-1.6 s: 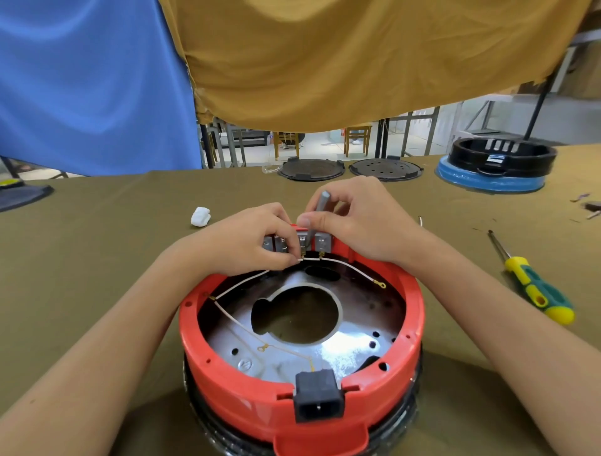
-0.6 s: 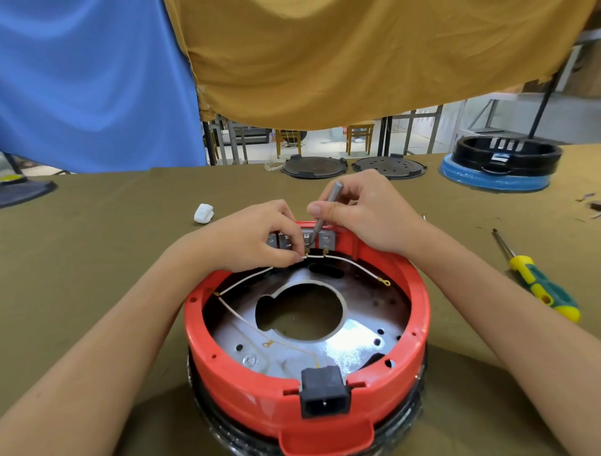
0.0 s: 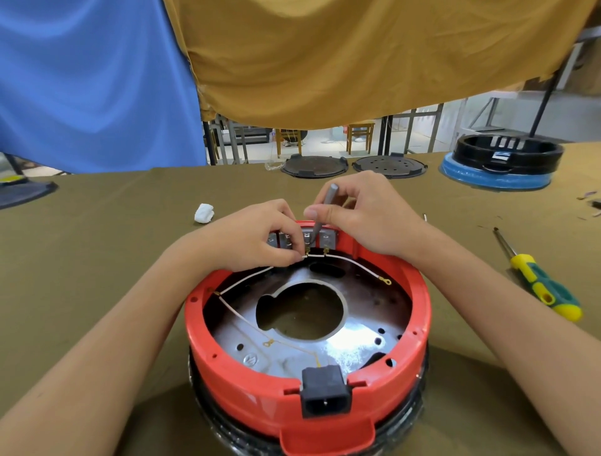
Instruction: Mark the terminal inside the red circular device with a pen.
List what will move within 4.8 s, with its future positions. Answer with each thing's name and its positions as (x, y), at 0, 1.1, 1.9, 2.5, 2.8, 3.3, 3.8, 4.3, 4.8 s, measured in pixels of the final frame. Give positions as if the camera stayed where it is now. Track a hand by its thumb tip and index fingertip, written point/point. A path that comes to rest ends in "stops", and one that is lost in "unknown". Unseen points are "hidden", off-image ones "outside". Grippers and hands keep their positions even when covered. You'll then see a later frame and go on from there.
white wire harness with brass terminals: (271, 268) (256, 268) stops
right hand: (305, 211)/(315, 221) (309, 210)/(315, 219) (304, 204)/(315, 215) (304, 198)/(314, 212) (300, 209)/(310, 219) (303, 202)/(314, 214) (302, 205)/(312, 216) (302, 205)/(313, 216) (303, 199)/(314, 213)

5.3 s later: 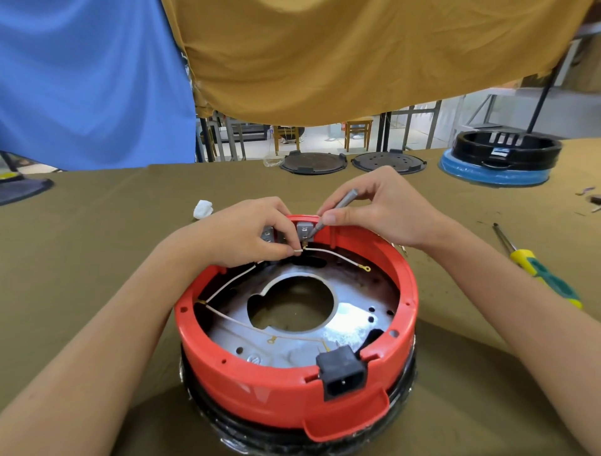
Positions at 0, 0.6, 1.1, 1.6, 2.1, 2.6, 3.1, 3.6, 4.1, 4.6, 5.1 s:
white wire harness with brass terminals: (255, 265) (255, 265) (256, 266) (255, 266) (255, 266) (256, 267) (256, 266) (267, 262) (267, 262) (271, 266) (270, 266)
left hand: (297, 253)/(306, 255) (297, 254)/(304, 256) (297, 253)/(305, 254) (297, 253)/(304, 256) (297, 254)/(306, 255) (297, 254)/(306, 255) (297, 254)/(305, 254) (275, 241)/(285, 219) (297, 246)/(300, 241) (301, 261)/(305, 261) (301, 259)/(304, 260)
right hand: (324, 217)/(321, 214) (321, 199)/(323, 214) (317, 205)/(321, 211) (313, 195)/(321, 208) (313, 191)/(321, 209) (314, 192)/(322, 209) (315, 192)/(322, 216) (324, 179)/(327, 205) (311, 187)/(324, 208) (306, 204)/(317, 217) (301, 212)/(313, 222)

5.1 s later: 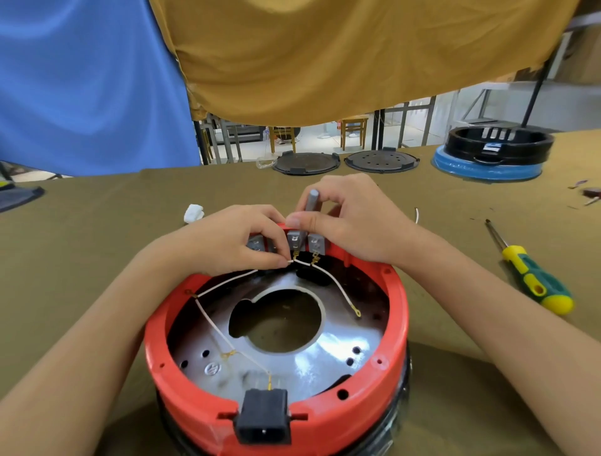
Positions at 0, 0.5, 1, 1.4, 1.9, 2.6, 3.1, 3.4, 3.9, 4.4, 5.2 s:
grey pen-like tool: (307, 214) (308, 211) (308, 213) (309, 211) (312, 212) (316, 214) (321, 210) (321, 190) (320, 199) (343, 190) (344, 190)
red circular appliance housing: (277, 341) (277, 341) (277, 341) (277, 341) (277, 341) (277, 341) (277, 341) (277, 341) (281, 339) (308, 307) (336, 312)
white wire harness with brass terminals: (257, 271) (257, 271) (257, 271) (256, 271) (255, 272) (255, 272) (243, 272) (281, 271) stops
left hand: (289, 263)/(292, 264) (290, 264)/(291, 265) (291, 264)/(293, 264) (291, 263)/(292, 264) (290, 266)/(292, 265) (290, 265)/(291, 265) (289, 268)/(300, 259) (273, 245)/(296, 237) (229, 247)/(258, 235) (273, 223)/(264, 203) (269, 226)/(267, 214)
right hand: (287, 215)/(300, 224) (288, 199)/(303, 217) (287, 201)/(302, 219) (288, 201)/(301, 218) (290, 197)/(303, 218) (295, 226)/(299, 228) (308, 196)/(312, 212) (320, 175)/(309, 193) (307, 206)/(300, 201) (331, 212)/(322, 189) (338, 211)/(324, 187)

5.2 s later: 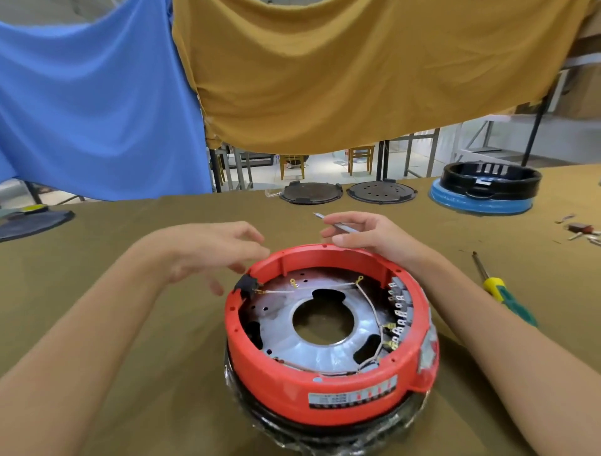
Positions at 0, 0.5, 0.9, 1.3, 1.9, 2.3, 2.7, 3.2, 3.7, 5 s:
grey pen-like tool: (340, 225) (346, 230) (348, 216) (338, 223) (330, 231) (326, 234) (329, 232) (321, 236) (323, 234) (325, 232)
red circular appliance housing: (329, 334) (324, 342) (303, 338) (296, 338) stops
white wire harness with brass terminals: (378, 324) (378, 324) (378, 324) (378, 324) (318, 362) stops
left hand: (273, 256)/(272, 244) (253, 276)/(289, 255) (273, 256)/(280, 254) (293, 253)/(305, 243) (317, 269)/(306, 272) (317, 269)/(303, 271) (316, 272)/(302, 273) (316, 269)/(303, 270) stops
right hand: (334, 243)/(323, 222) (341, 241)/(329, 234) (348, 200)/(332, 218) (331, 207)/(331, 226) (316, 222)/(323, 234) (313, 228)/(321, 238) (320, 221)/(323, 233) (311, 234)/(318, 244) (311, 231)/(317, 242) (318, 220)/(319, 236)

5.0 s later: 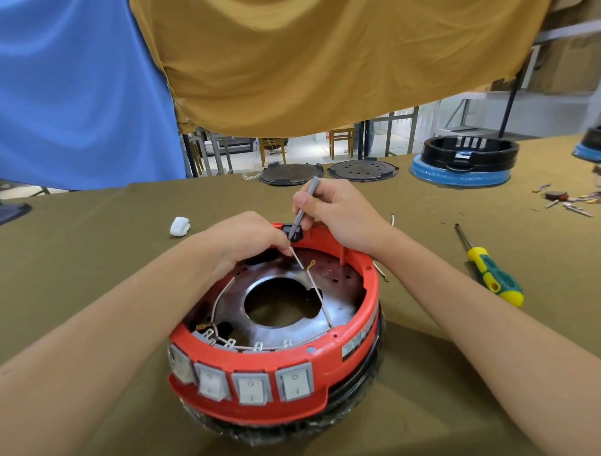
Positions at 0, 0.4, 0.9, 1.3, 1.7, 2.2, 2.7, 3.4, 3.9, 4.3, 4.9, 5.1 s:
grey pen-like tool: (303, 208) (304, 207) (307, 206) (305, 207) (306, 208) (325, 181) (320, 170) (357, 164) (360, 167) (347, 169) (357, 154) (400, 154)
white wire harness with brass terminals: (295, 345) (297, 346) (297, 344) (297, 346) (310, 307) (283, 309) (312, 208) (338, 184) (265, 123) (211, 138) (321, 175) (368, 170)
left hand: (294, 248)/(286, 251) (295, 247)/(286, 251) (295, 249)/(287, 252) (295, 250)/(285, 252) (298, 253)/(287, 257) (270, 190)/(277, 199) (227, 179)/(224, 170) (275, 235)/(283, 227) (217, 172)/(240, 188) (218, 169)/(244, 189) (272, 217)/(280, 197) (256, 229)/(263, 214)
right hand: (295, 196)/(297, 213) (295, 196)/(297, 208) (298, 193)/(299, 210) (297, 195)/(298, 212) (303, 188)/(299, 212) (326, 161)/(314, 179) (306, 170)/(307, 171) (340, 163)/(340, 159) (338, 163)/(342, 163) (313, 182)/(330, 163) (324, 172)/(340, 152) (367, 173)/(387, 149)

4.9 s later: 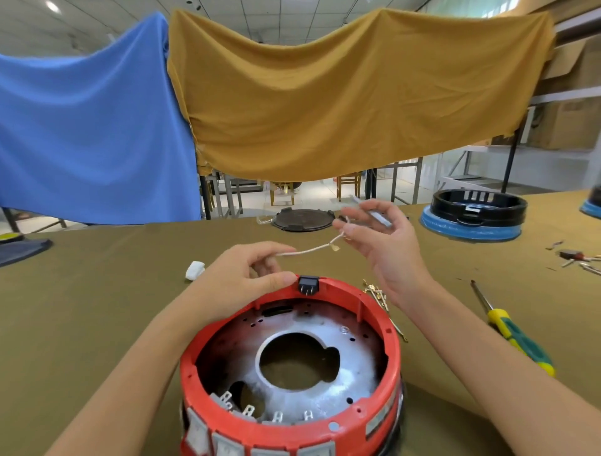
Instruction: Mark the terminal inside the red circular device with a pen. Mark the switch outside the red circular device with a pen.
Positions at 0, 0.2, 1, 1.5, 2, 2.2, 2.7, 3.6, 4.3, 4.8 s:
grey pen-like tool: (375, 213) (415, 213) (382, 219) (345, 240) (317, 248) (317, 254) (340, 225) (275, 267) (282, 257) (276, 261)
red circular appliance housing: (291, 372) (291, 372) (291, 372) (291, 372) (291, 372) (291, 372) (293, 379) (292, 393) stops
white wire harness with brass terminals: (342, 234) (386, 228) (382, 265) stops
left hand: (293, 273)/(300, 251) (274, 281)/(282, 266) (262, 283)/(276, 284) (276, 280)/(288, 271) (283, 258)/(293, 264) (283, 264)/(292, 273) (276, 287)/(290, 273) (279, 295)/(289, 294) (282, 297)/(281, 305) (279, 297)/(276, 306)
right hand: (343, 229)/(358, 210) (383, 229)/(402, 208) (385, 208)/(367, 218) (339, 239)/(343, 239) (319, 244)/(314, 245) (318, 244)/(313, 257) (345, 235)/(331, 237) (279, 306)/(289, 285) (278, 304)/(290, 278) (278, 300)/(288, 281)

